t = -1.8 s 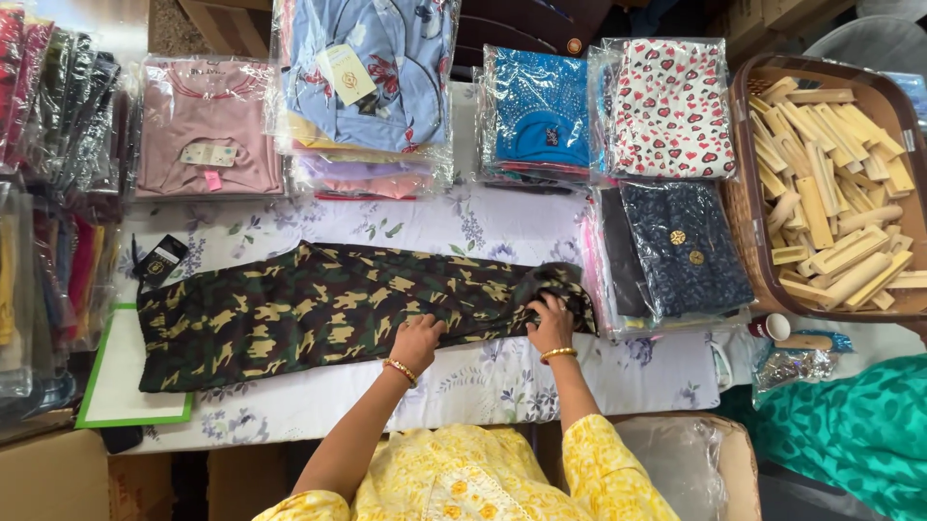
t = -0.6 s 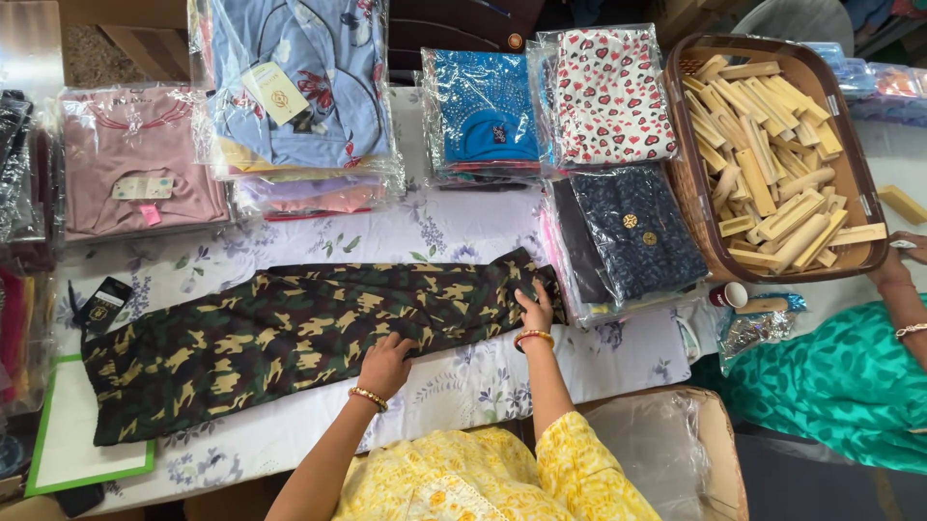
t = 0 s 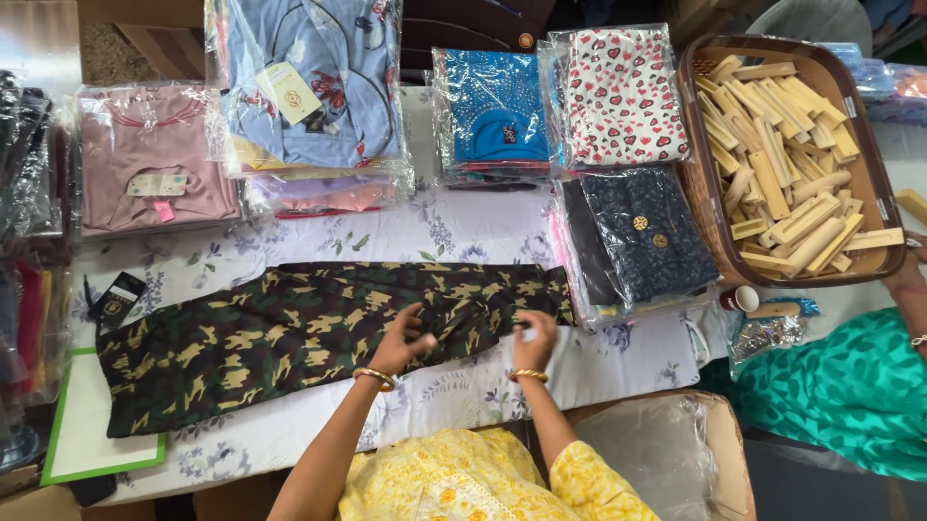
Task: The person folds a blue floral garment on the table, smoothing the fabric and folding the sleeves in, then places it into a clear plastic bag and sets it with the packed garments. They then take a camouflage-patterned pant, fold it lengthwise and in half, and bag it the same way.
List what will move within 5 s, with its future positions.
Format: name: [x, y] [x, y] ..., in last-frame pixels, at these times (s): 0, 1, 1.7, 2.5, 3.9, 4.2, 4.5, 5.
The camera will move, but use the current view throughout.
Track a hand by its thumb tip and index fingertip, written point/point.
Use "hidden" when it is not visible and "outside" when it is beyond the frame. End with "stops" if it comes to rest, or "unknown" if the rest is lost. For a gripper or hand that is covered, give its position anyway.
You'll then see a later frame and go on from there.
camouflage pants: [330, 330] [334, 330] [324, 327] [268, 344] [343, 316] [342, 316] [317, 327] [298, 330]
left hand: [423, 329]/[415, 303] [368, 341]/[376, 314] [304, 359]/[297, 335] [322, 331]/[298, 308] [476, 321]/[470, 292] [517, 357]/[519, 330] [451, 296]/[469, 295] [403, 326]/[395, 301]
right hand: [517, 328]/[521, 315] [537, 316]/[560, 302] [484, 313]/[497, 288] [391, 354]/[390, 323] [578, 253]/[591, 256] [572, 250]/[588, 263] [493, 278]/[513, 292] [455, 331]/[455, 314]

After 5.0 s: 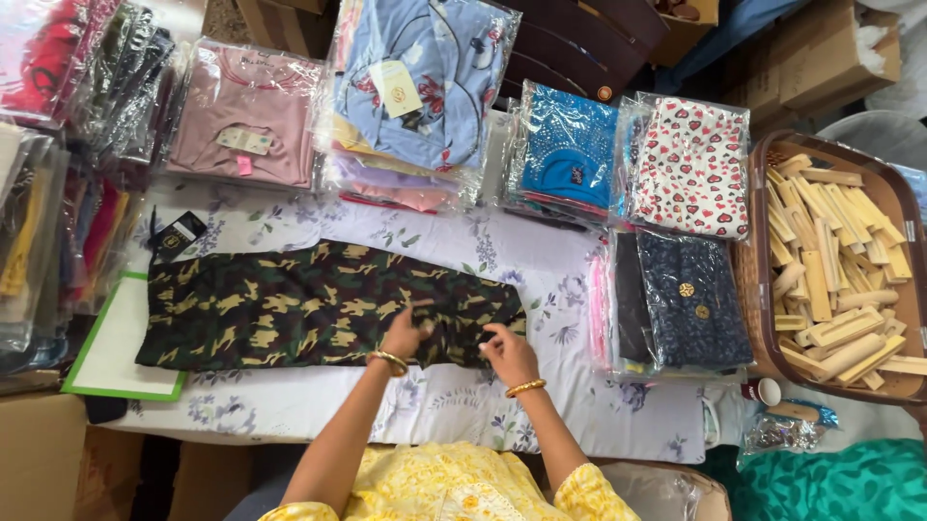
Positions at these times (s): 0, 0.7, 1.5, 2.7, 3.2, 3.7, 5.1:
camouflage pants: [333, 307] [331, 306] [327, 306] [321, 310] [420, 318] [415, 313] [425, 319]
left hand: [430, 328]/[428, 302] [434, 313]/[442, 300] [382, 325]/[370, 304] [287, 325]/[283, 298] [382, 340]/[388, 313] [393, 330]/[390, 299] [283, 302]/[274, 267]
right hand: [481, 345]/[485, 328] [469, 359]/[471, 334] [481, 364]/[483, 334] [431, 340]/[455, 305] [534, 344]/[549, 313] [529, 366]/[533, 349] [335, 393]/[324, 355]

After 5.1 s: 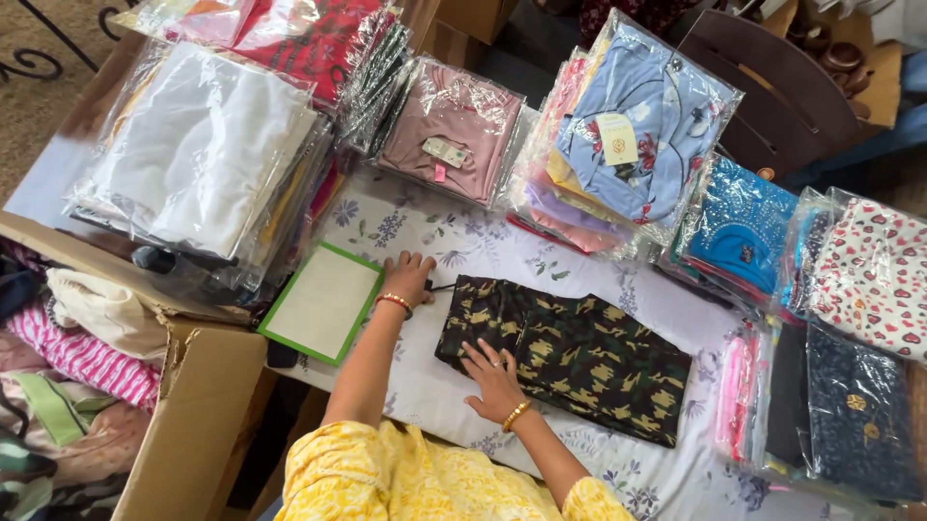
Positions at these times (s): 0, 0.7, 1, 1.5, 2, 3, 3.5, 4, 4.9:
camouflage pants: [565, 355] [567, 352] [568, 353] [559, 348] [564, 352] [523, 341] [530, 343] [584, 342] [586, 359]
left hand: [430, 302]/[432, 268] [511, 351]/[504, 328] [449, 349]/[454, 348] [495, 359]/[500, 354] [528, 362]/[531, 345] [483, 331]/[481, 317] [466, 331]/[452, 308] [567, 328]/[563, 309] [527, 372]/[530, 355]
right hand: [466, 402]/[463, 362] [503, 363]/[522, 323] [486, 389]/[485, 372] [641, 397]/[662, 393] [662, 403]/[686, 402] [506, 414]/[515, 362] [562, 419]/[579, 381] [592, 427]/[603, 394] [590, 410]/[608, 386]

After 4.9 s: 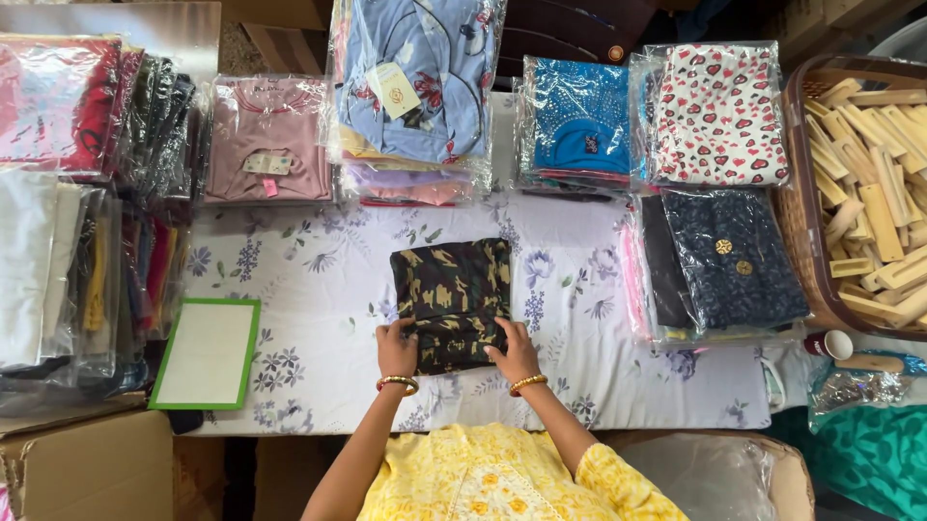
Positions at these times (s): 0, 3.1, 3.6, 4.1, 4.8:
clear plastic bag: hidden hidden [615, 438] [473, 321] [446, 322]
left hand: [416, 336]/[411, 319] [469, 405]/[471, 382] [464, 402]/[468, 380] [435, 366]/[441, 341] [368, 339]/[367, 317]

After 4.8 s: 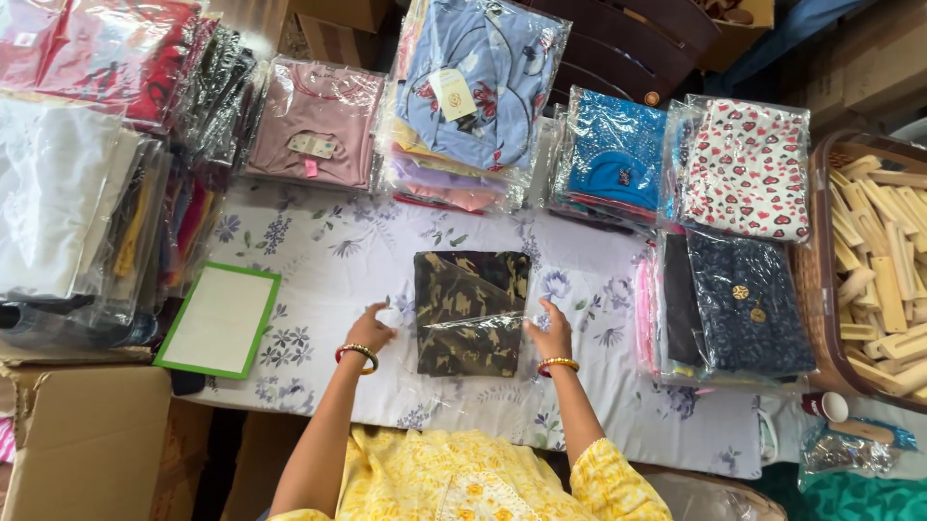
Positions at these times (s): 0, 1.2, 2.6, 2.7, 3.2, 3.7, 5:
camouflage pants: [471, 313] [475, 314] [433, 300] [434, 300] [437, 298] [421, 279] [538, 314]
clear plastic bag: [469, 326] [353, 273] [394, 293] [394, 293] [394, 293] [394, 293] [407, 285]
left hand: [393, 329]/[394, 308] [373, 323]/[361, 291] [383, 322]/[404, 317] [408, 326]/[408, 322] [425, 339]/[393, 313] [438, 335]/[416, 309] [446, 338]/[441, 338]
right hand: [526, 321]/[541, 299] [507, 339]/[535, 326] [477, 327]/[479, 306] [475, 320]/[481, 304] [468, 323]/[468, 296] [448, 338]/[442, 291] [557, 358]/[570, 324]

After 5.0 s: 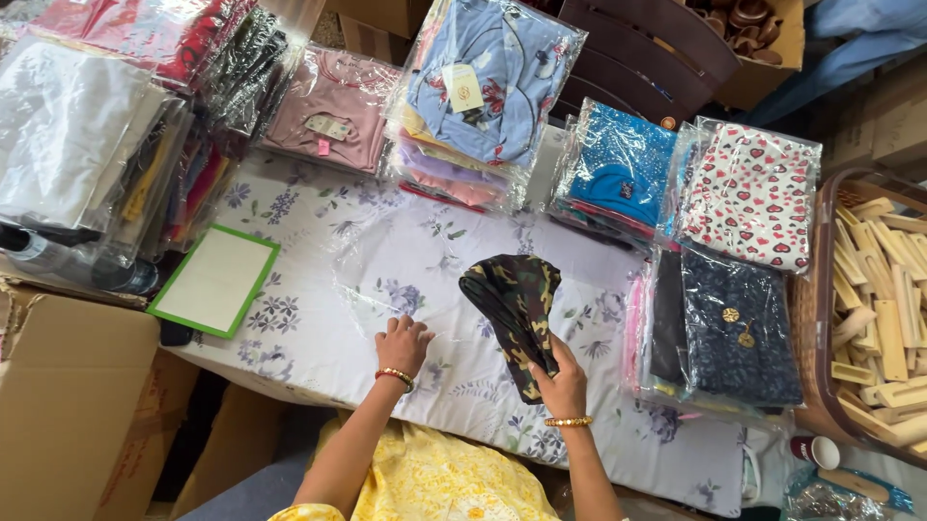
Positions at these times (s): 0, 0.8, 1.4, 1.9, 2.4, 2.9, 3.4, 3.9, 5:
camouflage pants: [519, 318] [562, 354] [560, 355] [565, 360] [593, 381] [603, 384] [587, 350] [553, 346] [504, 389]
clear plastic bag: [398, 275] [416, 288] [434, 293] [457, 293] [505, 269] [497, 255] [414, 306] [417, 311] [420, 296]
left hand: [430, 334]/[425, 334] [449, 354]/[445, 349] [453, 338]/[451, 338] [479, 351]/[477, 346] [509, 315]/[542, 298] [528, 256]/[526, 244] [397, 346]/[407, 328] [436, 367]/[440, 331] [461, 336]/[477, 325]
right hand: [532, 364]/[548, 332] [575, 400]/[592, 367] [575, 403]/[591, 369] [578, 406]/[596, 373] [597, 427]/[622, 399] [608, 431]/[635, 407] [594, 396]/[617, 367] [568, 391]/[587, 358] [557, 433]/[540, 396]

